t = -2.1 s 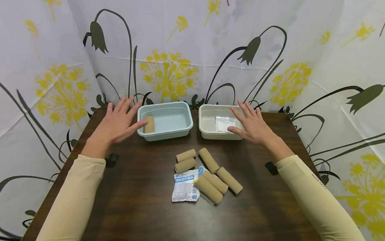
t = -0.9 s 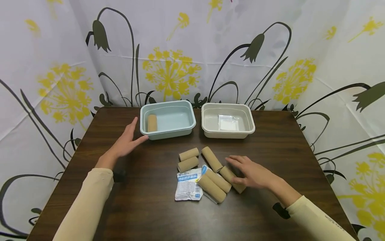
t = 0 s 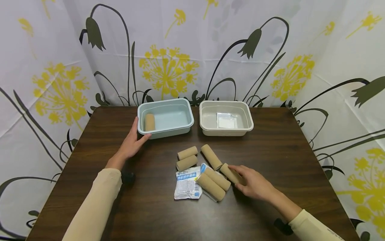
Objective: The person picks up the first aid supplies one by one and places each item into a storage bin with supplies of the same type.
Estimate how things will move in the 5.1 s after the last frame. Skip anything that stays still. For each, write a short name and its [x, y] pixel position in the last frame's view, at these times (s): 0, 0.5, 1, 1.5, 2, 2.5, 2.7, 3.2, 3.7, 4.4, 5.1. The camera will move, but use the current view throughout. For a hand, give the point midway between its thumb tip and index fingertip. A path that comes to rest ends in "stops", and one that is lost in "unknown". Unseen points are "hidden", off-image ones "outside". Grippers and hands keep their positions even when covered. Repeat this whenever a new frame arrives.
tan bandage roll: [231, 175] [231, 169] [218, 151] [189, 129] [181, 115] [176, 115] [173, 115] [167, 122] [182, 118] stops
right hand: [223, 173] [224, 166] [211, 151] [184, 128] [175, 114] [171, 115] [169, 116] [168, 123] [165, 131] [204, 141] [204, 156]

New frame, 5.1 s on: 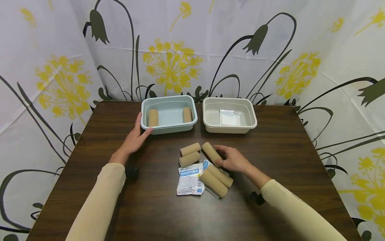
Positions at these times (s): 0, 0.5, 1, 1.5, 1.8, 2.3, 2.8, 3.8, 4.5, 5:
tan bandage roll: [212, 154] [211, 154] [213, 153] [206, 143] [199, 130] [188, 111] [185, 108] [164, 118] stops
right hand: [207, 153] [206, 154] [208, 152] [201, 144] [193, 130] [183, 112] [182, 108] [192, 144] [211, 172] [212, 175]

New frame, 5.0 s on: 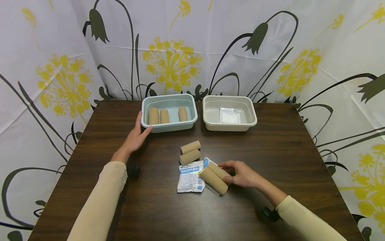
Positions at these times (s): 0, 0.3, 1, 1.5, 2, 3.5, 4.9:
tan bandage roll: [220, 173] [220, 172] [222, 166] [226, 161] [222, 152] [183, 106] [172, 114]
tan bandage roll: [214, 181] [214, 181] [214, 181] [214, 181] [214, 181] [214, 181] [219, 171]
right hand: [212, 172] [213, 170] [217, 166] [220, 160] [217, 152] [180, 107] [210, 165]

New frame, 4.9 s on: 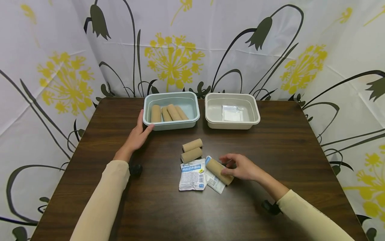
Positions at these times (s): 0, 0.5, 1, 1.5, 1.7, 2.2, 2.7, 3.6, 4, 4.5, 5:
tan bandage roll: [220, 171] [219, 171] [219, 172] [219, 171] [218, 167] [212, 147] [200, 120] [187, 104] [189, 111] stops
right hand: [212, 164] [211, 169] [212, 169] [212, 169] [211, 165] [206, 145] [194, 118] [183, 104] [185, 109] [186, 134] [186, 156]

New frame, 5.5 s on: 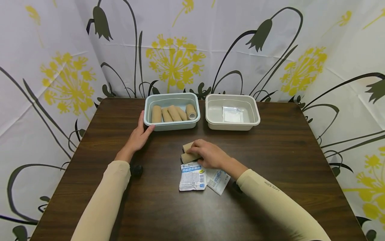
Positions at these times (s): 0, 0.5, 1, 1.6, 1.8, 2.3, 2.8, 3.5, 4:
tan bandage roll: [191, 157] [191, 158] [192, 158] [190, 147] [186, 137] [177, 115] [173, 104] [164, 115] [164, 115]
right hand: [185, 156] [186, 156] [187, 158] [185, 148] [182, 137] [173, 117] [170, 107] [174, 120] [183, 142]

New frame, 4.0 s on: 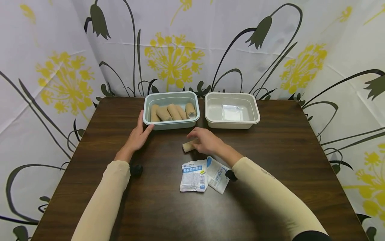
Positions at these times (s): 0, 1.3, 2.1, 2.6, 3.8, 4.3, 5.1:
tan bandage roll: [191, 146] [194, 147] [189, 125] [185, 105] [182, 112] stops
right hand: [183, 141] [188, 147] [184, 127] [179, 107] [192, 157] [188, 179] [187, 174]

